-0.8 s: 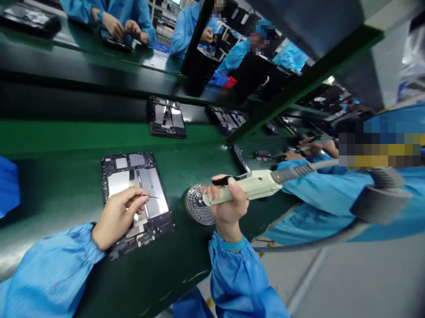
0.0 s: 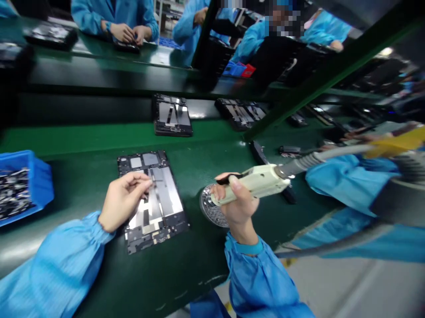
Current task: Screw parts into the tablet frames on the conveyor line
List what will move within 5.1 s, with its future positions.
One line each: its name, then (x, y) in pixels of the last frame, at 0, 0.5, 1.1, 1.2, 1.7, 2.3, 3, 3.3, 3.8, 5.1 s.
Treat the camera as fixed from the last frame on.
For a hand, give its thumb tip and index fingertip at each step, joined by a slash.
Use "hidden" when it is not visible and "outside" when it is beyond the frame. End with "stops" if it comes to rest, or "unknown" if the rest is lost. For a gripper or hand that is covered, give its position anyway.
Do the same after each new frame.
cream electric screwdriver: (252, 184) (233, 164) (124, 121) (122, 121) (124, 124) (121, 125) (240, 129) (328, 167) hidden (262, 179)
open black tablet frame: (152, 198) (152, 198) (152, 198) (152, 198) (152, 198) (152, 198) (147, 194) (88, 145) (53, 123) (22, 120)
small thin black metal part: (155, 181) (129, 159) (131, 159) (130, 159) (130, 160) hidden hidden hidden hidden hidden
left hand: (153, 180)/(149, 180) (124, 159)/(125, 161) (126, 160)/(128, 161) (125, 160)/(129, 160) (124, 160)/(128, 162) (122, 160)/(126, 161) (115, 180)/(111, 176) (55, 116)/(52, 113) (104, 110)/(96, 111) unknown
right hand: (234, 178)/(224, 180) (205, 157)/(188, 163) (98, 114)/(105, 127) (96, 115)/(104, 128) (101, 119)/(106, 130) (100, 117)/(107, 130) (271, 100)/(235, 99) (374, 137)/(287, 138) unknown

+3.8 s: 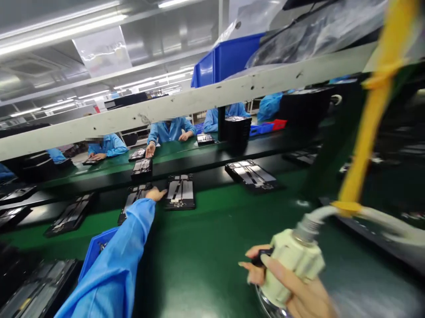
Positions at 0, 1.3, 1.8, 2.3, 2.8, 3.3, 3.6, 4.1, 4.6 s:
cream electric screwdriver: hidden (305, 259) (298, 259) (250, 304) (228, 309) (321, 314) (326, 279) (304, 266) (299, 267)
open black tablet frame: (135, 202) (122, 202) stops
small thin black metal part: hidden hidden hidden (122, 242) (222, 273) (234, 289) (217, 279) (216, 267) (203, 254)

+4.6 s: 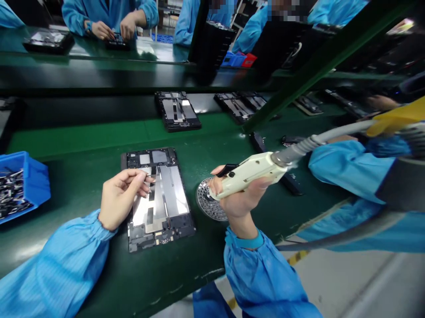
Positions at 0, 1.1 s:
cream electric screwdriver: (249, 175) (147, 119)
small thin black metal part: (153, 178) (137, 157)
left hand: (147, 172)/(144, 174) (133, 156)/(134, 158)
right hand: (270, 178)/(216, 173) (150, 110)/(128, 128)

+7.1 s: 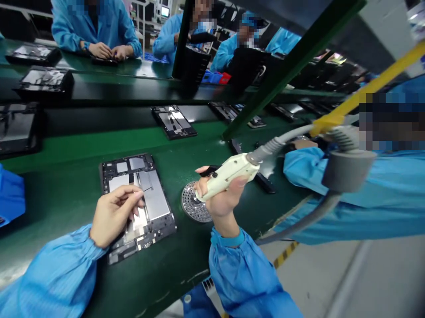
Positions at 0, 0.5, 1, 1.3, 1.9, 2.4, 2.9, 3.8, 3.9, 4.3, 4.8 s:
cream electric screwdriver: (229, 175) (225, 173) (220, 173) (226, 174) (224, 174) (221, 174) (191, 160) (96, 130) (96, 131) (124, 111) (235, 99)
open black tablet frame: (136, 205) (136, 205) (136, 205) (136, 205) (136, 205) (136, 205) (136, 205) (136, 205) (136, 205) (137, 208) (109, 170)
small thin black metal part: (147, 190) (132, 181) (123, 175) (113, 164) (107, 165) (108, 165) (117, 166) (118, 166) (118, 165) hidden hidden
left hand: (144, 192)/(142, 193) (131, 180)/(125, 177) (118, 172)/(115, 175) (107, 166)/(102, 164) (104, 168)/(103, 167) (103, 166)/(101, 167) (110, 165)/(113, 167) (113, 166)/(117, 165) (113, 166)/(117, 166) (106, 172)/(104, 177) (86, 159)/(69, 168)
right hand: (247, 177)/(200, 173) (242, 174)/(199, 173) (238, 174)/(198, 177) (241, 175)/(198, 172) (239, 173)/(198, 172) (236, 175)/(198, 174) (208, 165)/(159, 164) (90, 118)/(89, 139) (88, 119)/(88, 140) (139, 102)/(99, 107) (285, 95)/(165, 90)

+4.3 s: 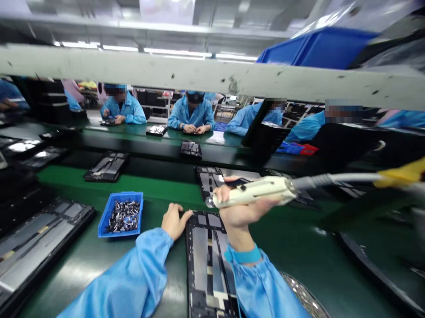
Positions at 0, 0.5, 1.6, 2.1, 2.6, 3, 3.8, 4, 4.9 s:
cream electric screwdriver: (254, 192) (390, 228) (399, 300) (373, 287) (363, 286) (298, 276) (280, 275) outside (355, 282)
open black tablet frame: (211, 265) (200, 216) (154, 168) stops
open black tablet frame: (214, 183) (214, 183) (211, 175) (221, 248) (218, 249) stops
small thin black metal part: hidden hidden hidden hidden hidden hidden (230, 253) (234, 259) (221, 231)
left hand: (189, 214)/(185, 218) (191, 203)/(174, 203) (202, 173)/(199, 175) (210, 260)/(183, 254) unknown
right hand: (276, 194)/(227, 181) outside/(304, 196) outside/(327, 275) (401, 294)/(312, 266) (395, 299)/(310, 266) (338, 303)/(252, 260) (294, 289)/(246, 266) outside/(276, 266) (387, 299)/(297, 258)

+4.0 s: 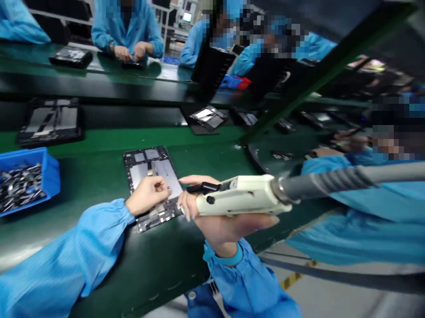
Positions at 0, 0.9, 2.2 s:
cream electric screwdriver: (239, 197) (244, 172) hidden
small thin black metal part: (169, 188) (157, 169) (129, 153)
left hand: (176, 192)/(167, 195) (162, 168)/(152, 166) (127, 153)/(125, 156)
right hand: (273, 214)/(188, 182) (258, 176)/(212, 170) unknown

